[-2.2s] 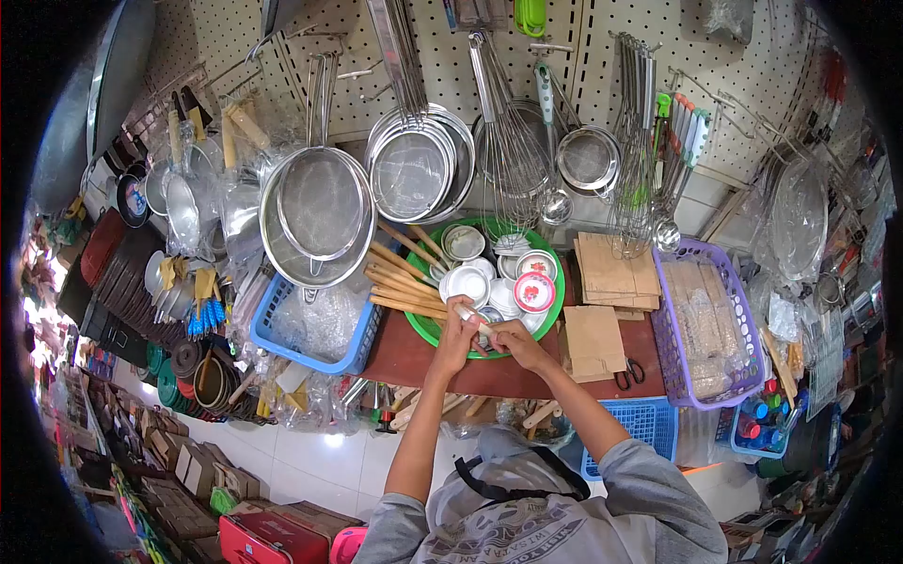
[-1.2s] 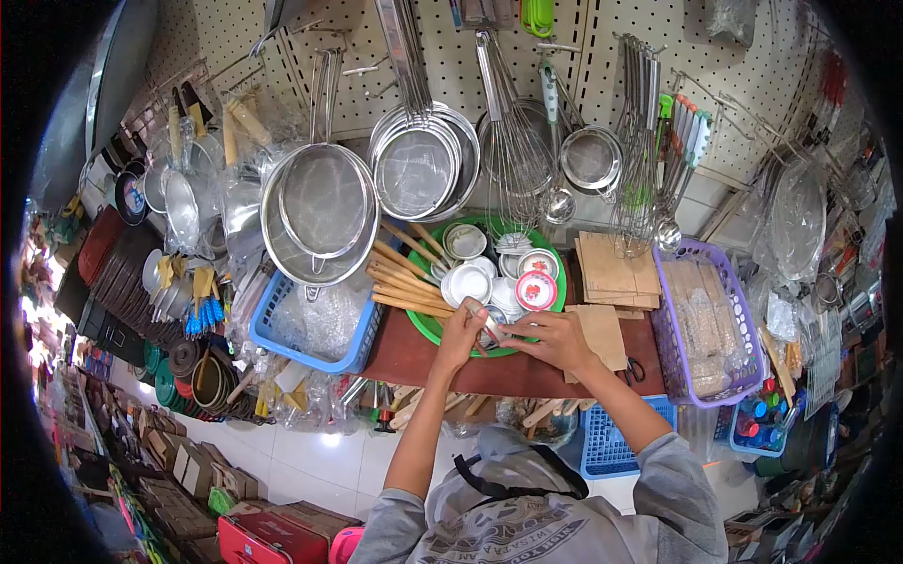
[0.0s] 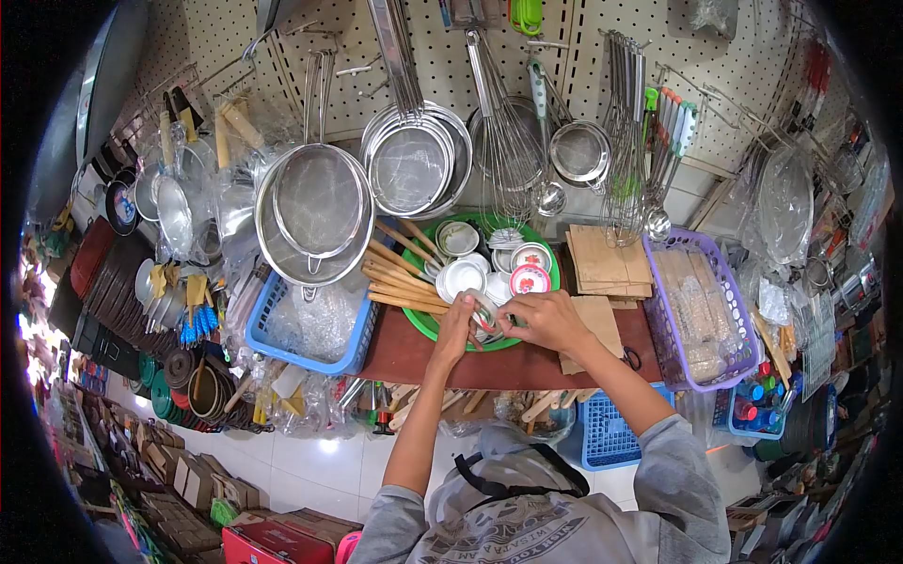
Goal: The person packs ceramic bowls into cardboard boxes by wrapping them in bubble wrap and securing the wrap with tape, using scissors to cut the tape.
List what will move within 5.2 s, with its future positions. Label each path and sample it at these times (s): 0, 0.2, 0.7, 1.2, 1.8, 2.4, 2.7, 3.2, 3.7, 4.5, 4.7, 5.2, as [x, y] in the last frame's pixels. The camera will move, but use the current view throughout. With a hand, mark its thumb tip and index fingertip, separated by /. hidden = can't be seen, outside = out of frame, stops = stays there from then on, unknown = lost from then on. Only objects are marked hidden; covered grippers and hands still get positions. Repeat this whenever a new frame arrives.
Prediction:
roll of clear tape: [481, 313] [485, 315] [536, 348] [590, 362] [608, 387] stops
left hand: [469, 295]/[480, 303] [475, 299]/[484, 311] [537, 339]/[524, 334] [592, 367]/[589, 363] [617, 377]/[617, 381] [608, 383]/[610, 386] [601, 381]/[596, 379] [602, 378]/[591, 368] [606, 374]/[595, 366] [602, 374]/[592, 367] [605, 374]/[596, 367] [606, 380]/[597, 369]
right hand: [507, 323]/[510, 317] [510, 326]/[513, 318] [544, 335]/[547, 327] [601, 340]/[599, 335] [615, 359]/[612, 353] [608, 367]/[604, 366] [609, 364]/[603, 359] [606, 360]/[601, 355] [600, 357]/[598, 352] [604, 355]/[602, 351] [607, 353]/[604, 347] [615, 370]/[607, 363]

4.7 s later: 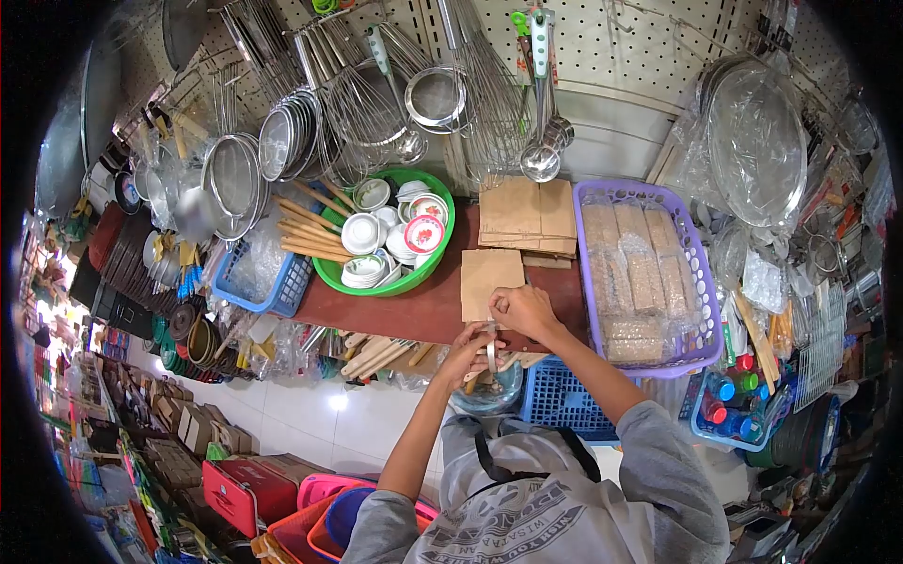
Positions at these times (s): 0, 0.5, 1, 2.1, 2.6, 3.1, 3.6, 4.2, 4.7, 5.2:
black-handled scissors: hidden hidden hidden [536, 313] [547, 323] [535, 327] [540, 331] [530, 334] stops
left hand: [491, 334]/[491, 326] [492, 341]/[493, 328] [492, 337]/[493, 325] [491, 341]/[490, 325] [489, 344]/[489, 328] [489, 347]/[486, 330] [488, 347]/[483, 328] [483, 346]/[480, 328] [485, 348]/[479, 329] [481, 349]/[473, 330]
right hand: [496, 311]/[496, 304] [507, 332]/[495, 322] [506, 326]/[495, 319] [535, 336]/[549, 312] [529, 337]/[543, 328] [532, 350]/[548, 340] [538, 350]/[560, 344] [530, 354]/[545, 347] stops

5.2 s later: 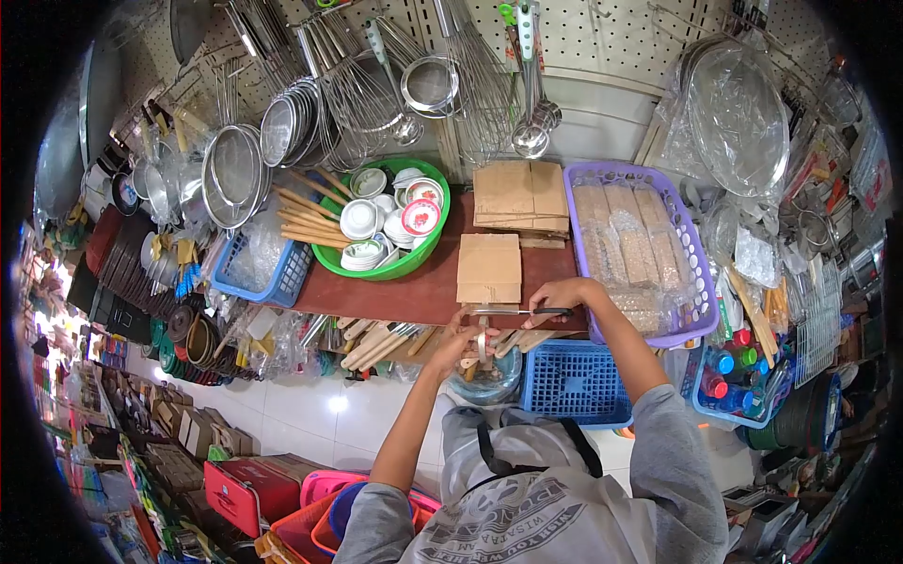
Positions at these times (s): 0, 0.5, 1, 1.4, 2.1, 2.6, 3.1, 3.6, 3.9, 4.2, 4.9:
roll of clear tape: [483, 344] [438, 310] [439, 289] stops
black-handled scissors: [525, 312] [528, 284] [539, 287] [534, 286] [541, 304] stops
left hand: [480, 324]/[471, 308] [446, 315]/[437, 302] [452, 299]/[443, 285] [460, 293]/[452, 269] [464, 282]/[454, 270] [472, 298]/[459, 275] [478, 292]/[457, 266] [484, 287]/[461, 261] [484, 283]/[461, 257] stops
right hand: [526, 329]/[541, 322] [515, 297]/[537, 306] [530, 303]/[553, 277] [526, 306]/[544, 278] [515, 278]/[512, 263] [519, 265]/[513, 258] [530, 248]/[514, 255] [513, 274]/[519, 254] stops

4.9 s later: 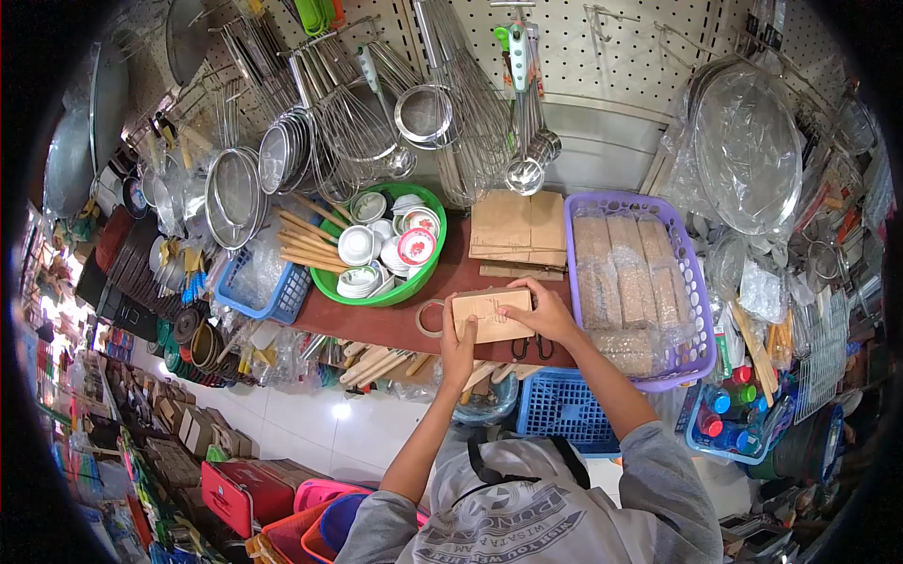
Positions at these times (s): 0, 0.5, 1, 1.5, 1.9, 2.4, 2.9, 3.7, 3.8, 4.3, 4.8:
small brown cardboard box: [492, 314] [492, 315] [492, 316] [492, 316] [491, 317] [493, 301] [493, 306] [495, 303] [494, 302] [491, 290] [496, 291]
left hand: [472, 317]/[453, 293] [488, 322]/[457, 294] [491, 328]/[457, 295] [491, 328]/[459, 293] [474, 330]/[457, 294] [473, 337]/[466, 298] [461, 323]/[483, 293] [468, 329]/[471, 289] [470, 325]/[468, 282] [465, 305]/[450, 271] [394, 311]/[391, 296]
right hand: [501, 311]/[513, 289] [500, 312]/[513, 291] [500, 314]/[512, 289] [500, 312]/[512, 290] [500, 315]/[508, 289] [509, 292]/[525, 277] [497, 328]/[510, 283] [500, 326]/[507, 286] [501, 326]/[508, 287] [504, 318]/[513, 281] [438, 314]/[432, 293]

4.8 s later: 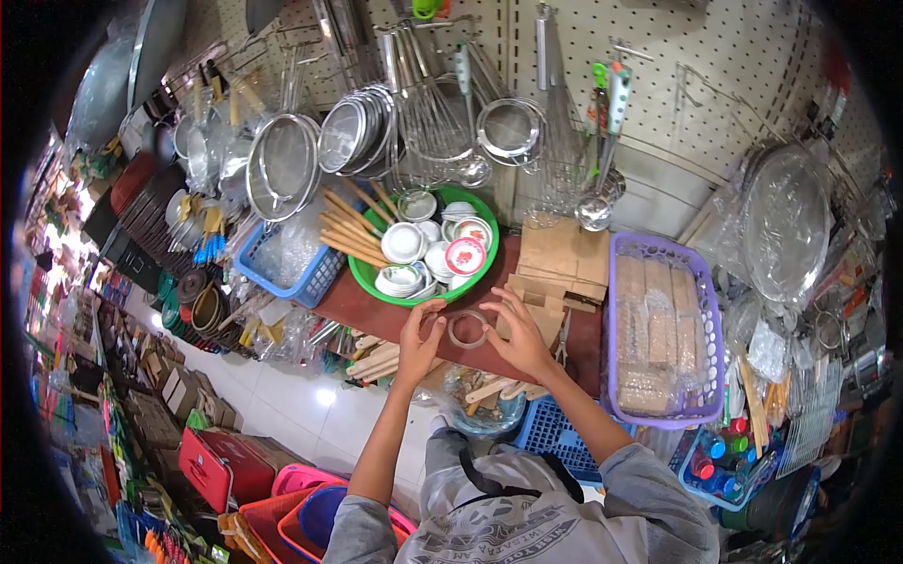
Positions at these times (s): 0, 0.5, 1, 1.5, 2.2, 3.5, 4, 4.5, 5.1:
pink-rimmed floral bowl: [466, 257] [466, 257] [461, 250] [460, 243] [423, 260] hidden hidden hidden hidden
blue-patterned bowl: hidden hidden hidden hidden [436, 244] [424, 260] stops
white bowl with red flower: [473, 234] [473, 234] [473, 234] [473, 234] [473, 234] [473, 234] [468, 250] [481, 257] [469, 249]
left hand: [443, 319]/[442, 303] [418, 272]/[422, 258] [438, 266]/[442, 252] [427, 263]/[433, 246] [401, 239]/[430, 238] [412, 246]/[434, 251] stops
right hand: [487, 329]/[485, 308] [442, 284]/[440, 256] [448, 268]/[450, 259] [453, 257]/[453, 251] [439, 263]/[434, 247] [416, 284]/[415, 272] [449, 256]/[446, 240] [458, 269]/[460, 265] [464, 241]/[462, 236]

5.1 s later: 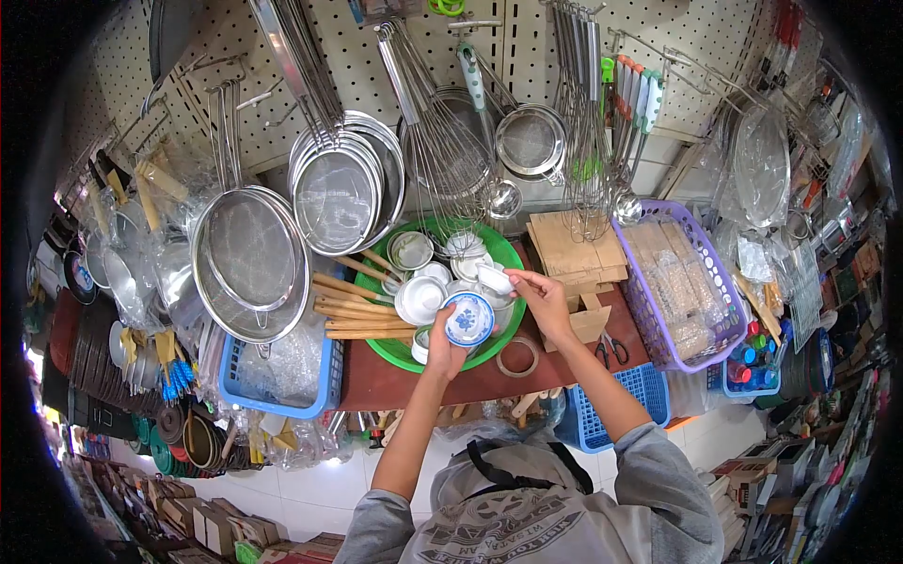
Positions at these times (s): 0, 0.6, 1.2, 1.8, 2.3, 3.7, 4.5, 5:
small brown cardboard box: [583, 316] [583, 316] [583, 316] [583, 316] [583, 316] [603, 312] [614, 325] [610, 327]
white bowl with red flower: [494, 279] [464, 315] [465, 318] [466, 319] hidden hidden hidden hidden
white bowl with green leaves: hidden [494, 291] [493, 292] [503, 292] [470, 310] [614, 283] [594, 308] [594, 306]
left hand: [449, 304]/[471, 297] [440, 303]/[467, 297] [443, 305]/[463, 296] [447, 304]/[467, 296] [438, 302]/[468, 296] [585, 331]/[573, 306] [590, 351]/[579, 341] [578, 350]/[560, 315]
right hand: [513, 279]/[504, 273] [481, 345]/[472, 340] [496, 322]/[491, 298] [515, 295]/[509, 289] [488, 342]/[476, 333] [617, 278]/[611, 267] [599, 301]/[593, 289] [599, 301]/[601, 287]

